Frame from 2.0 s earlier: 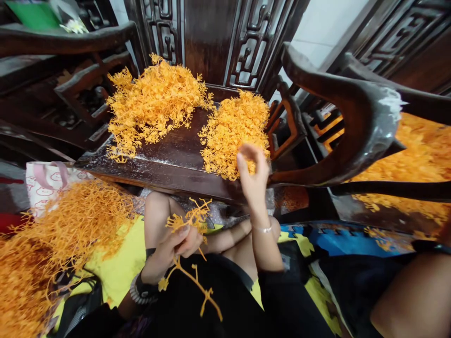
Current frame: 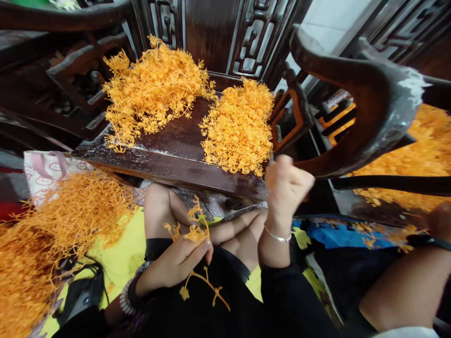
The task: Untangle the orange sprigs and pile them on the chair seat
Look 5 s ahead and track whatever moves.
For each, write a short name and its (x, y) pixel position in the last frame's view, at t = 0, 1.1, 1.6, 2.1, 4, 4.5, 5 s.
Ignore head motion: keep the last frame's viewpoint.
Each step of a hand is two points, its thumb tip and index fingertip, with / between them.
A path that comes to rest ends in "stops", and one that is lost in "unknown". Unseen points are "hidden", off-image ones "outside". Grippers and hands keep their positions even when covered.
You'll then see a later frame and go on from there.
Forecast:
orange branching sprig: (197, 252) (212, 230) (224, 260) (170, 232) (136, 229) (117, 211) (142, 198)
left hand: (206, 241)/(206, 259) (212, 225)/(206, 241) (218, 241)/(207, 267) (176, 221)/(176, 231) (141, 213)/(140, 225) (113, 189)/(109, 193) (131, 176)/(126, 183)
right hand: (266, 144)/(265, 175) (211, 188)/(210, 206) (268, 193)/(266, 226) unknown

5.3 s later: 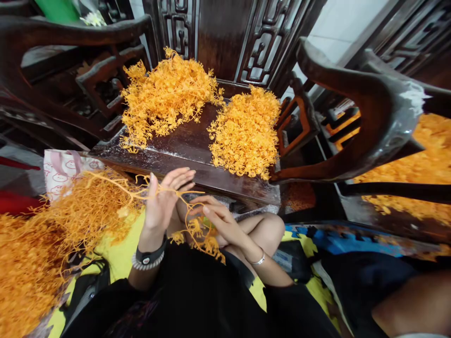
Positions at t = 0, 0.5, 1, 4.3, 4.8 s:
orange branching sprig: (182, 208) (203, 221) (245, 225) (211, 252) (209, 254)
left hand: (148, 169)/(183, 172) (176, 200)/(198, 219) (176, 221)/(183, 218) (187, 253)/(187, 266) (182, 249)/(183, 268)
right hand: (204, 206)/(191, 215) (226, 211)/(217, 220) (241, 206)/(230, 194) unknown

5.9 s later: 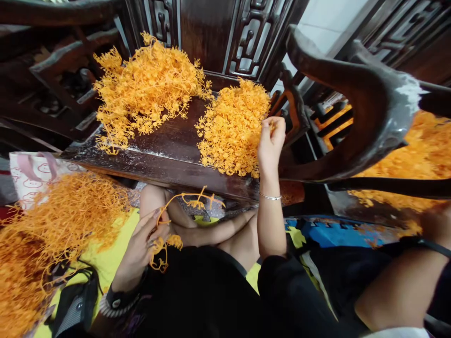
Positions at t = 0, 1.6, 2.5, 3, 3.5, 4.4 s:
orange branching sprig: (169, 216) (161, 240) (193, 204) (203, 212) (194, 200) (192, 210)
left hand: (164, 211)/(164, 221) (151, 238)/(159, 246) (188, 198)/(192, 182) (196, 204)/(198, 196) (191, 206)/(193, 204) (199, 215)/(197, 228)

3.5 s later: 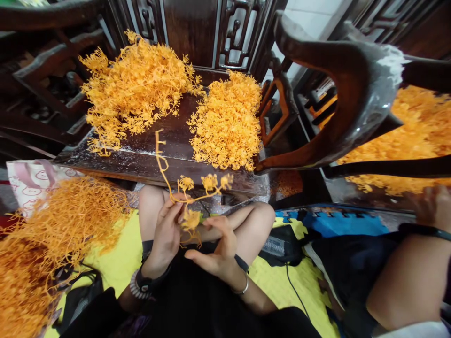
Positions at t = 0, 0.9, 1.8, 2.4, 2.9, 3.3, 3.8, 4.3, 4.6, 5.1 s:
orange branching sprig: (186, 195) (186, 206) (178, 199) (174, 195) (182, 196) (186, 205) (204, 210) (203, 211) (198, 214) (222, 235)
small orange floret: hidden hidden hidden hidden hidden hidden hidden hidden (186, 207) (141, 169)
left hand: (184, 202)/(185, 199) (193, 210)/(192, 224) unknown
right hand: (186, 256)/(208, 221) (197, 217)/(199, 228) (229, 189)/(221, 187) (213, 181)/(202, 165) (195, 194)/(186, 207) (191, 204)/(179, 203) (214, 199)/(203, 199) (199, 215)/(199, 208) (199, 217)/(190, 220) (231, 226)/(227, 240)

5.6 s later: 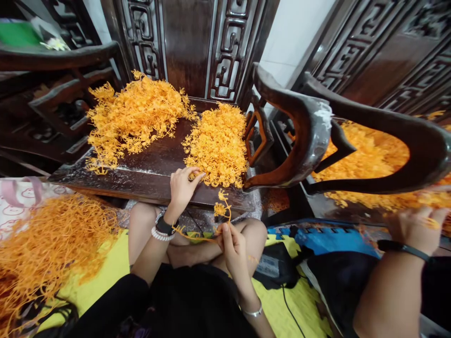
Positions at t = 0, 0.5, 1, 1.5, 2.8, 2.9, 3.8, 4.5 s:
orange branching sprig: (220, 227) (208, 227) (197, 254) (200, 268) (234, 261) (242, 254) (224, 272) (227, 256)
small orange floret: hidden hidden hidden (192, 251) (178, 213) (183, 212) (191, 183) (195, 168)
left hand: (203, 174)/(200, 170) (211, 206)/(213, 211) (186, 218)/(187, 228) (187, 234)/(191, 249) (191, 198)/(183, 229) (189, 191)/(183, 224) (211, 227)/(203, 252) (202, 171)/(202, 161)
right hand: (225, 224)/(217, 236) (216, 220)/(205, 222) (190, 228)/(204, 243) (201, 262)/(218, 274) (268, 220)/(261, 239) (261, 216)/(257, 235) (240, 236)/(238, 244) (247, 208)/(237, 229)

